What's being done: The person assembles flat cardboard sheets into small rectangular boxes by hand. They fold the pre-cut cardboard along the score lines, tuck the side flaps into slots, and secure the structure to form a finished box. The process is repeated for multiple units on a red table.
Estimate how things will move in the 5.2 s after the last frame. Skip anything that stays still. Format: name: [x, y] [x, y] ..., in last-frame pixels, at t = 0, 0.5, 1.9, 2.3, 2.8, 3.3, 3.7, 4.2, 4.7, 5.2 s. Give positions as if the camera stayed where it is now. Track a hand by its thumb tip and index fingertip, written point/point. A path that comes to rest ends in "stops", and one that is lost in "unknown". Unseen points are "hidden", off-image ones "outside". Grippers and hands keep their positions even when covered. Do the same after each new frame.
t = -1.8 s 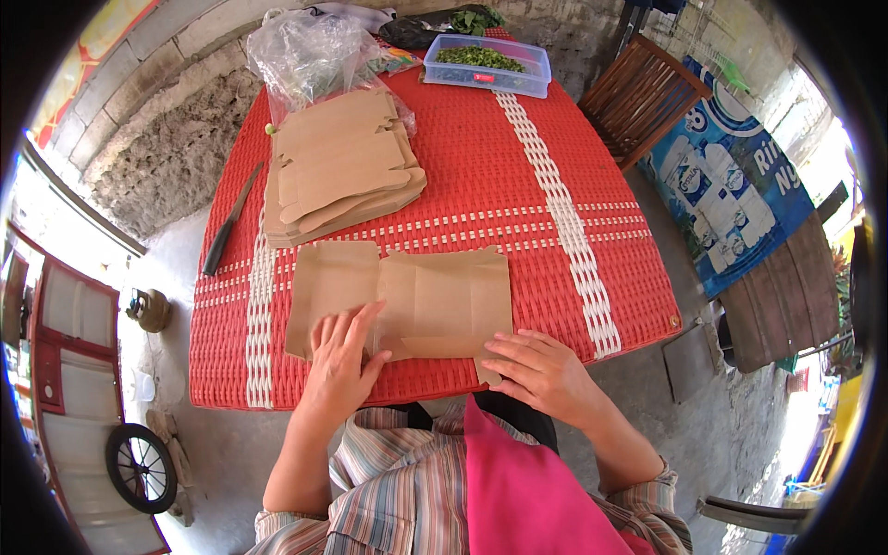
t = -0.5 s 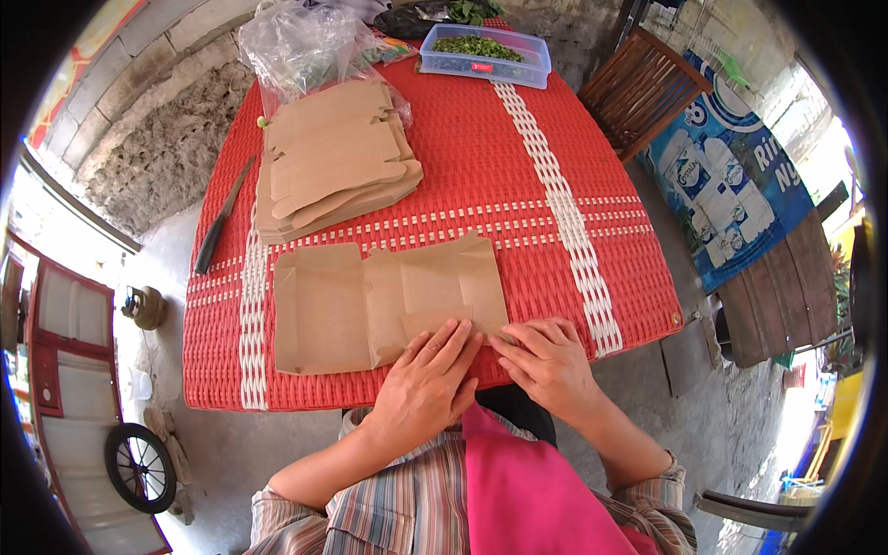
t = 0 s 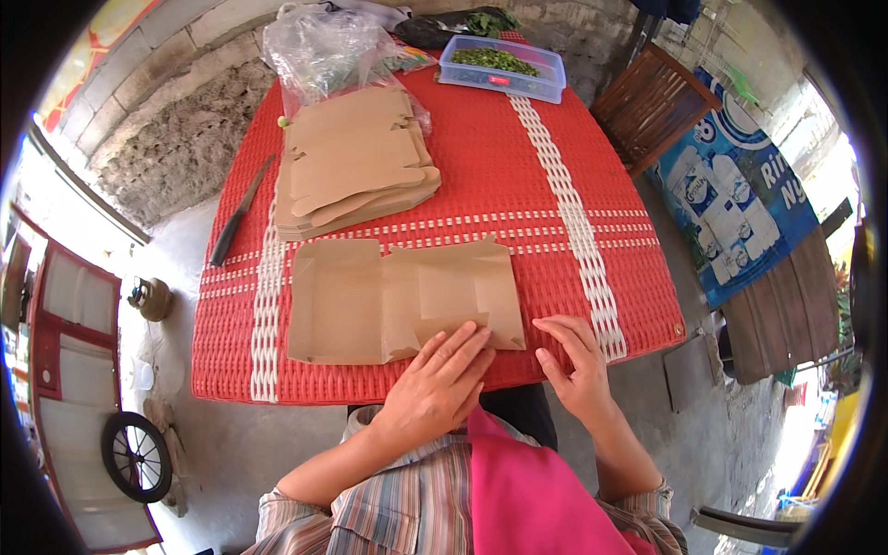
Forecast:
brown folding cardboard box: [404, 301] [403, 300] [411, 289] [407, 289] [403, 292] [405, 292] [400, 294] [403, 294] [398, 294] [403, 276]
left hand: [476, 386]/[492, 350] [325, 365]/[320, 336] [434, 330]/[430, 324] [428, 330]/[426, 329] [427, 334]/[420, 343] [432, 335]/[430, 337] [428, 330]/[429, 326] [434, 337]/[436, 337] [436, 357]/[444, 332] [415, 338]/[416, 327]
right hand: [535, 355]/[537, 325] [513, 357]/[515, 333] [457, 361]/[461, 348] [449, 357]/[462, 349] [461, 347]/[477, 349] [458, 350]/[471, 345] [461, 344]/[469, 337] [465, 346]/[474, 336] [475, 346]/[483, 319] [490, 331]/[496, 321]

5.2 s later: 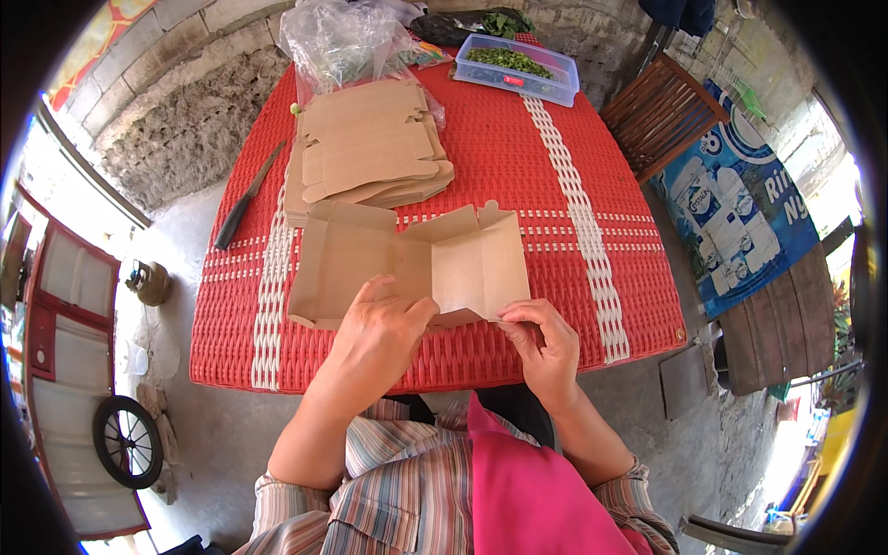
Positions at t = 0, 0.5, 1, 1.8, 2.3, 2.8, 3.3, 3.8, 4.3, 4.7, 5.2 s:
brown folding cardboard box: [413, 266] [415, 261] [413, 259] [411, 255] [412, 254] [412, 255] [412, 251] [418, 245] [427, 244] [445, 232] [446, 239]
left hand: [423, 330]/[425, 318] [433, 319]/[434, 313] [437, 318]/[441, 311] [441, 319]/[449, 313] [444, 321]/[452, 314] [441, 321]/[449, 314] [448, 321]/[456, 314] [423, 322]/[424, 325] [420, 321]/[424, 321] [421, 317]/[445, 289] [378, 315]/[398, 309]
right hand: [498, 326]/[505, 315] [491, 337]/[491, 328] [478, 329]/[482, 319] [475, 339]/[487, 337] [481, 334]/[496, 331] [488, 327]/[488, 300] [481, 329]/[480, 313] [478, 332]/[483, 319] [510, 315]/[505, 301] [497, 321]/[491, 311] [527, 298]/[497, 271]

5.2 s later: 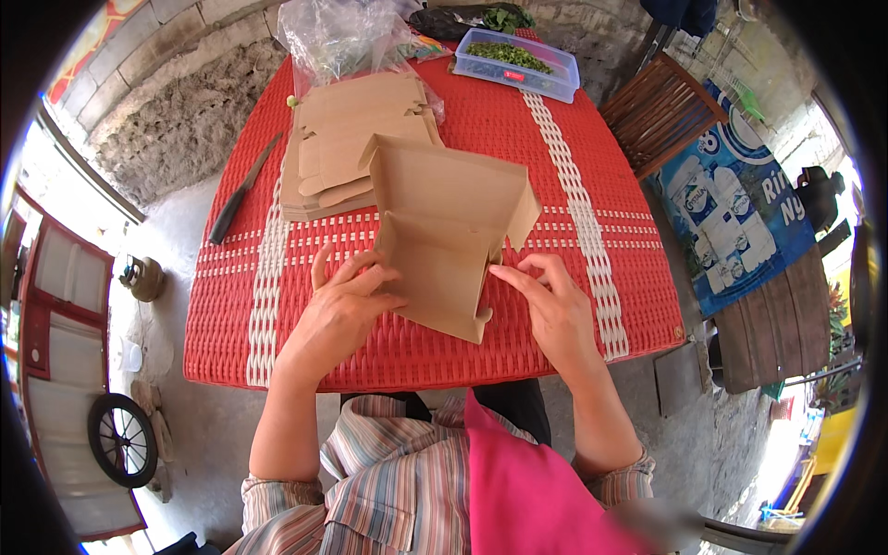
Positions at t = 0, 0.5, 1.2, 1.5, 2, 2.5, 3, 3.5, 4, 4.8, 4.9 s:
brown folding cardboard box: [447, 233] [471, 226] [421, 231] [407, 246] [400, 256] [410, 259] [401, 256] [395, 259] [403, 245] [405, 235] [401, 232]
left hand: [376, 310]/[396, 305] [414, 318]/[423, 301] [433, 285]/[436, 279] [429, 282]/[430, 275] [423, 297]/[437, 285] [444, 302]/[445, 290] [427, 315]/[446, 292] [436, 306]/[437, 291] [440, 292]/[439, 280] [448, 305]/[444, 288] [440, 301]/[432, 291]
right hand: [528, 295]/[499, 267] [482, 302]/[476, 285] [454, 322]/[461, 286] [452, 321]/[462, 304] [456, 312]/[471, 313] [461, 310]/[468, 303] [472, 309]/[478, 304] [472, 307]/[476, 301] [477, 300]/[482, 297] [472, 299]/[486, 281] [470, 303]/[485, 278]

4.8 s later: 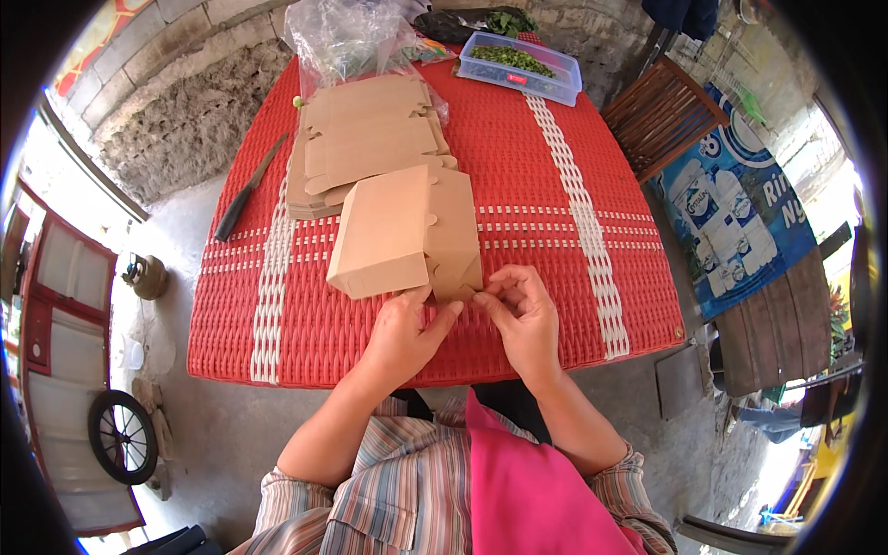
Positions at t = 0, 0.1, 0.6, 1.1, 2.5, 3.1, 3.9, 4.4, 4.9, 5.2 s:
brown folding cardboard box: [409, 234] [406, 232] [472, 216] [475, 212] [454, 244] [452, 244] [450, 242] [448, 248] [439, 232] [447, 240]
left hand: [451, 303]/[447, 287] [443, 299]/[436, 290] [433, 308]/[438, 298] [427, 305]/[437, 297] [466, 299]/[459, 283] [464, 300]/[463, 274] [461, 299]/[466, 278] [461, 303]/[467, 277] [465, 313]/[480, 289] [475, 330]/[483, 296]
right hand: [475, 298]/[488, 280] [472, 301]/[487, 277] [477, 319]/[477, 308] [505, 300]/[502, 267] [511, 292]/[519, 271] [501, 298]/[499, 284] [503, 303]/[496, 285] [495, 295]/[498, 260] [503, 295]/[507, 255] [496, 302]/[503, 254]

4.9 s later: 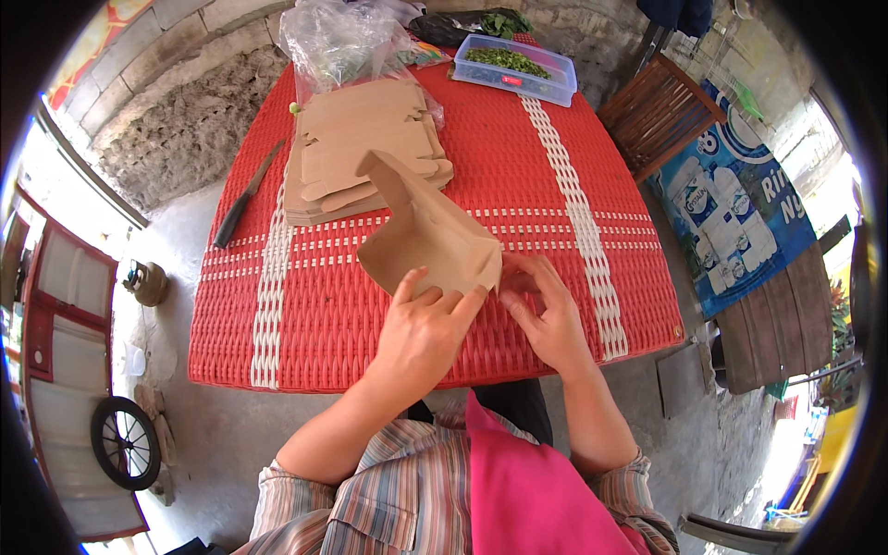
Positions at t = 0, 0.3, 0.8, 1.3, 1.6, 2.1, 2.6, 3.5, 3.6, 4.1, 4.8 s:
brown folding cardboard box: [434, 236] [442, 244] [428, 256] [419, 260] [417, 258] [418, 257] [413, 259] [407, 256] [406, 258] [411, 254] [402, 261]
left hand: [462, 317]/[477, 292] [472, 333]/[479, 299] [433, 306]/[426, 304] [453, 311]/[445, 311] [450, 308]/[442, 311] [455, 307]/[451, 305] [455, 307]/[452, 304] [450, 299]/[451, 293] [449, 300]/[452, 295] [450, 299]/[451, 288] [447, 306]/[452, 297]
right hand: [500, 298]/[503, 258] [493, 305]/[499, 257] [481, 319]/[478, 289] [475, 316]/[480, 304] [473, 310]/[480, 299] [472, 309]/[480, 301] [475, 310]/[483, 300] [475, 293]/[480, 285] [477, 294]/[481, 285] [472, 301]/[476, 291] [461, 309]/[474, 288]

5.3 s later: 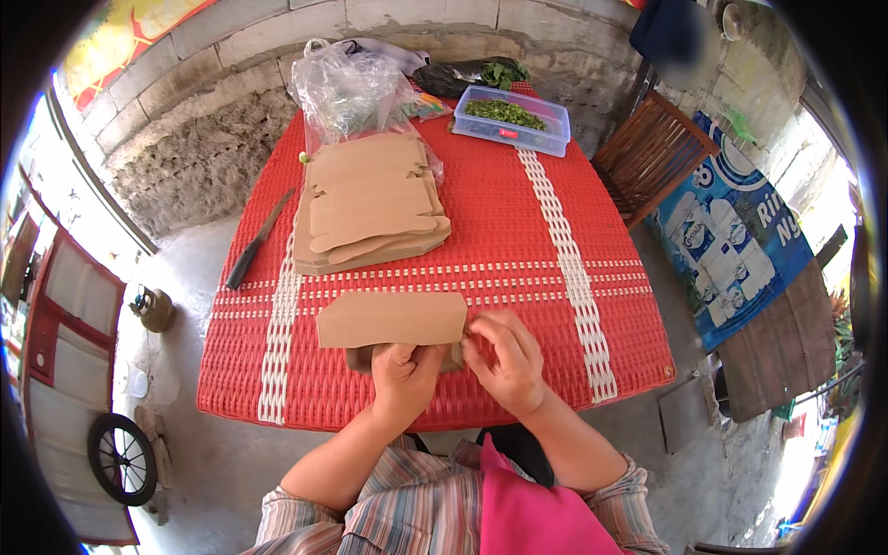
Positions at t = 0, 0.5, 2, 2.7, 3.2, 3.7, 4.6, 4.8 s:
brown folding cardboard box: [394, 326] [388, 288] [450, 307] [484, 328] [469, 277] [440, 204] [454, 210] [459, 214]
left hand: [443, 333]/[445, 320] [431, 289]/[435, 277] [389, 265]/[404, 235] [414, 292]/[428, 287] [388, 264]/[400, 276] [370, 254]/[386, 258] [431, 291]/[430, 285] [439, 296]/[438, 290]
right hand: [466, 337]/[471, 323] [449, 292]/[457, 276] [493, 253]/[507, 220] [498, 249]/[494, 216] [540, 242]/[523, 258] [522, 240]/[514, 245] [480, 256]/[471, 252] [468, 260]/[473, 247]

